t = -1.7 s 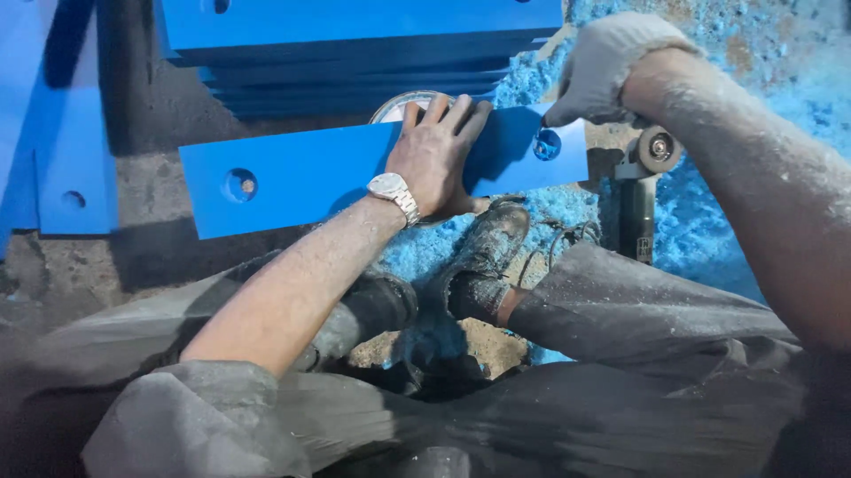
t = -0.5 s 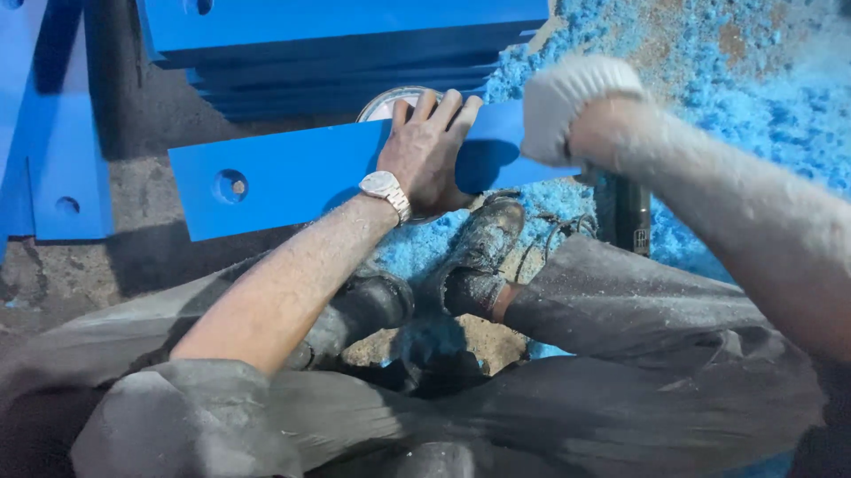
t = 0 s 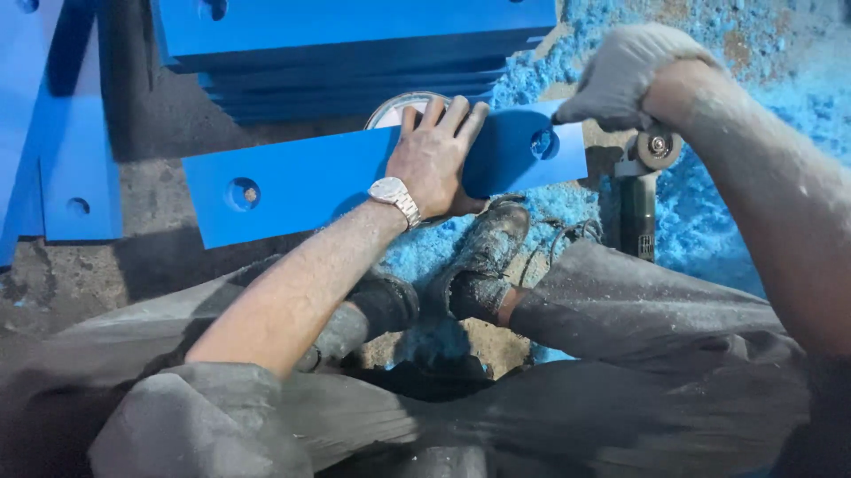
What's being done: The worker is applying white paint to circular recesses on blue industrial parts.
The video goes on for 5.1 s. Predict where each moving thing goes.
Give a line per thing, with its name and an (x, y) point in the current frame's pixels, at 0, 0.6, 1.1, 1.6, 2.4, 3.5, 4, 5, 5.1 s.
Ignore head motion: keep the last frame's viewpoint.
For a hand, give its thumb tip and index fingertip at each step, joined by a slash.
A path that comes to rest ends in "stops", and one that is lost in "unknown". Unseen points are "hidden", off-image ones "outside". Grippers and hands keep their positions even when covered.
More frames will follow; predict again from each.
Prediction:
blue plate with two holes: (388, 171) (399, 173) (327, 121) (184, 114) (34, 135) (42, 99) stops
blue plate with two holes: (356, 21) (356, 21) (356, 21) (356, 21) (356, 21) (351, 32) (356, 47) (386, 135) (387, 146)
small dark-handled deburring tool: (558, 119) (597, 93) (627, 38) (533, 121) (515, 159) (500, 151) (519, 125) (561, 114) (560, 118)
left hand: (479, 209)/(481, 103) (450, 221)/(472, 108) (335, 67)/(351, 2) (235, 28)/outside (86, 89)/(19, 25) (375, 72)/(388, 30) (367, 111)/(395, 10) (441, 190)/(448, 86) (439, 193)/(446, 89)
right hand: (557, 116)/(604, 108) (602, 111)/(616, 97) (635, 48)/(636, 48) (538, 135)/(550, 118) (522, 166)/(530, 158) (506, 173)/(504, 153) (527, 143)/(523, 129) (562, 118)/(576, 107) (561, 122)/(576, 111)

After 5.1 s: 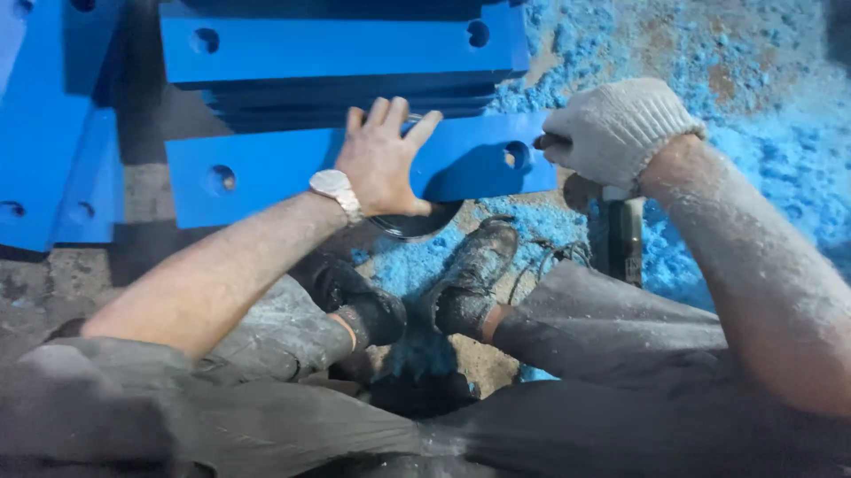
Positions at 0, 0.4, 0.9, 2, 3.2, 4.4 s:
blue plate with two holes: (364, 169) (357, 169) (353, 172) (354, 173) (362, 173) (388, 170)
small dark-handled deburring tool: (547, 141) (529, 132) (545, 162) (515, 144) (537, 139) (450, 174)
left hand: (426, 212)/(433, 110) (416, 208)/(445, 112) (425, 212)/(444, 115) (446, 222)/(446, 115) (423, 200)/(449, 115) (398, 114)/(298, 104)
right hand: (547, 145)/(564, 134) (530, 140)/(548, 131) (547, 170)/(574, 178) (514, 149)/(535, 123) (543, 137)/(585, 124) (440, 205)/(456, 175)

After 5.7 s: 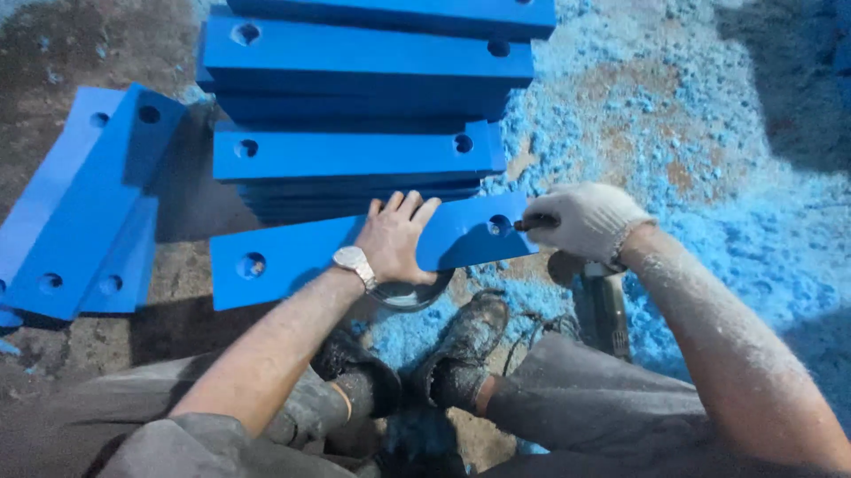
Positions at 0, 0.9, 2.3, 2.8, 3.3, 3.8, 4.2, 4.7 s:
small dark-handled deburring tool: (532, 223) (510, 217) (530, 222) (529, 218) (535, 250) (512, 231) (523, 233) (528, 230)
left hand: (433, 281)/(435, 196) (466, 291)/(468, 198) (469, 286)/(474, 198) (474, 288)/(475, 198) (465, 268)/(476, 197) (476, 294)/(480, 201) stops
right hand: (535, 234)/(529, 218) (512, 227)/(525, 214) (536, 229)/(546, 219) (544, 219)/(559, 220) (555, 258)/(565, 259) (529, 224)/(542, 217) (536, 235)/(555, 228) (531, 247)/(538, 241)

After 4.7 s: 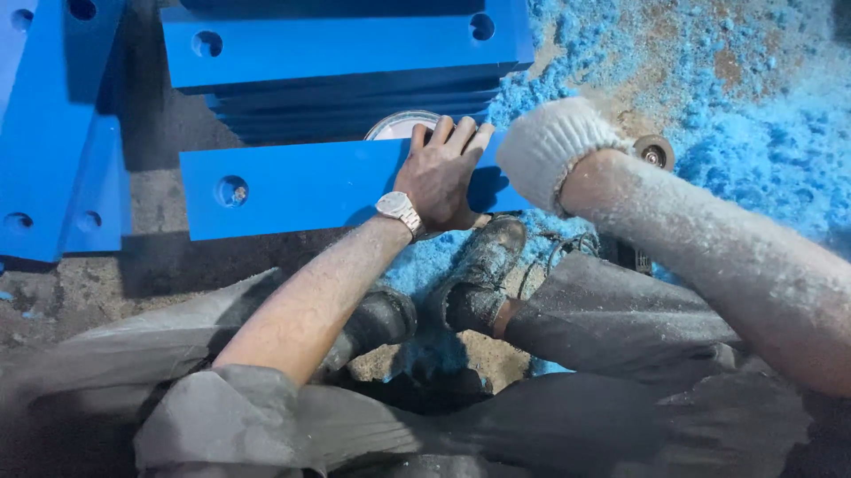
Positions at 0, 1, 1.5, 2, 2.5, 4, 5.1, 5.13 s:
blue plate with two holes: (375, 185) (375, 184) (382, 188) (374, 199) (372, 198) (428, 59) (371, 132) (370, 133)
small dark-handled deburring tool: (535, 159) (544, 154) (539, 172) (519, 164) (548, 164) outside (512, 150) (512, 154)
left hand: (483, 227)/(484, 125) (475, 227)/(484, 128) (475, 214)/(489, 127) (475, 236)/(476, 138) (458, 232)/(484, 149) (426, 153)/(351, 25) (334, 113)/(336, 126) (324, 113)/(335, 121)
right hand: (539, 176)/(546, 170) (549, 156)/(582, 142) (549, 173)/(572, 174) (526, 165)/(557, 160) (551, 175)/(581, 183) (665, 23)/(660, 33) (513, 188)/(517, 168) (513, 194)/(511, 171)

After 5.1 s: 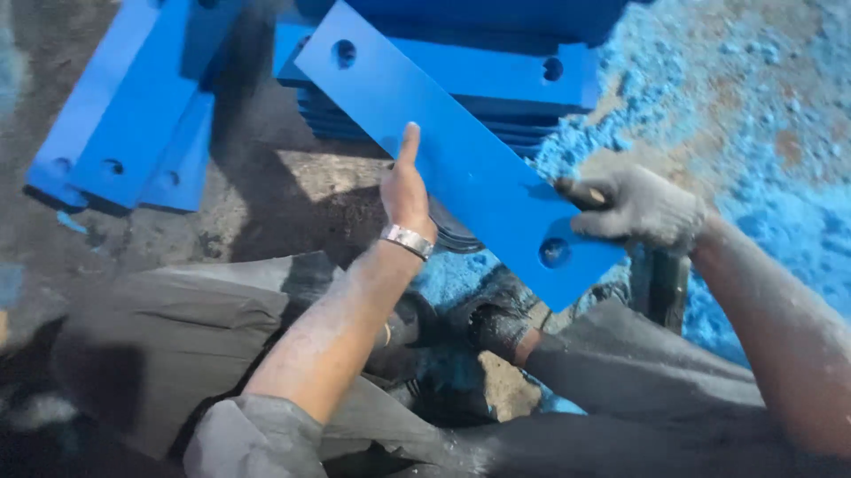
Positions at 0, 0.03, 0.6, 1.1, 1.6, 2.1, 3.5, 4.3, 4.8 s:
blue plate with two holes: (449, 153) (449, 153) (351, 154) (306, 106) (151, 146) (125, 76) (253, 86) (125, 69) (159, 91)
small dark-handled deburring tool: (578, 191) (577, 195) (506, 277) (537, 227) (531, 233) (520, 245) (531, 228) (540, 224) (551, 216)
left hand: (416, 129)/(411, 140) (407, 128)/(412, 135) (325, 142)/(390, 137) (236, 27)/(258, 71) (135, 97)/(91, 110) (382, 66)/(366, 31) (319, 177)/(257, 166) (88, 147)/(125, 144) (162, 192)/(152, 198)
right hand: (573, 228)/(579, 210) (572, 234)/(573, 211) (495, 289)/(502, 259) (520, 253)/(536, 232) (518, 254)/(528, 242) (509, 263)/(516, 249) (523, 248)/(531, 234) (525, 244)/(535, 233) (536, 234)/(548, 226)

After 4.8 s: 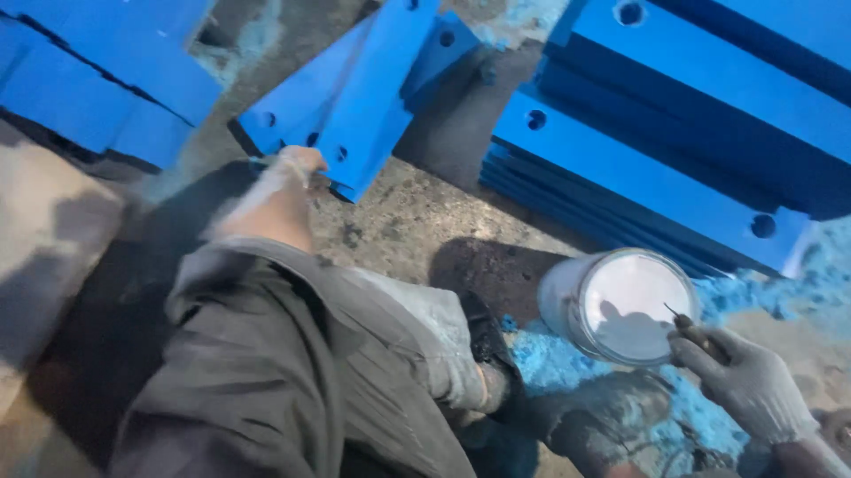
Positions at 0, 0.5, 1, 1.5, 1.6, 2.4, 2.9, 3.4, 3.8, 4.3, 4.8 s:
blue plate with two holes: (375, 82) (385, 105) (373, 115) (387, 99) stops
blue plate with two holes: (645, 174) (645, 174) (645, 174) (684, 189) (689, 192) (749, 232) (743, 309) (690, 284) stops
small dark-handled deburring tool: (697, 335) (690, 330) (678, 317) (675, 316) (674, 317) outside outside (832, 349) (828, 363) (801, 378) (797, 335)
left hand: (335, 160)/(322, 161) (374, 188)/(329, 141) (357, 172)/(334, 140) (531, 185)/(561, 131) (527, 188)/(557, 128) (602, 248)/(664, 158) (625, 329)/(687, 249) (660, 332)/(745, 277) (659, 334)/(748, 277) (675, 347)/(759, 274) (678, 348)/(764, 278)
right hand: (675, 345)/(685, 342) (670, 336)/(678, 335) (662, 327)/(672, 329) (661, 324)/(668, 320) (659, 323)/(666, 317) (847, 365)/(842, 346) outside (838, 368)/outside (842, 378)/outside (829, 395)/(842, 413) (808, 345)/(829, 346)

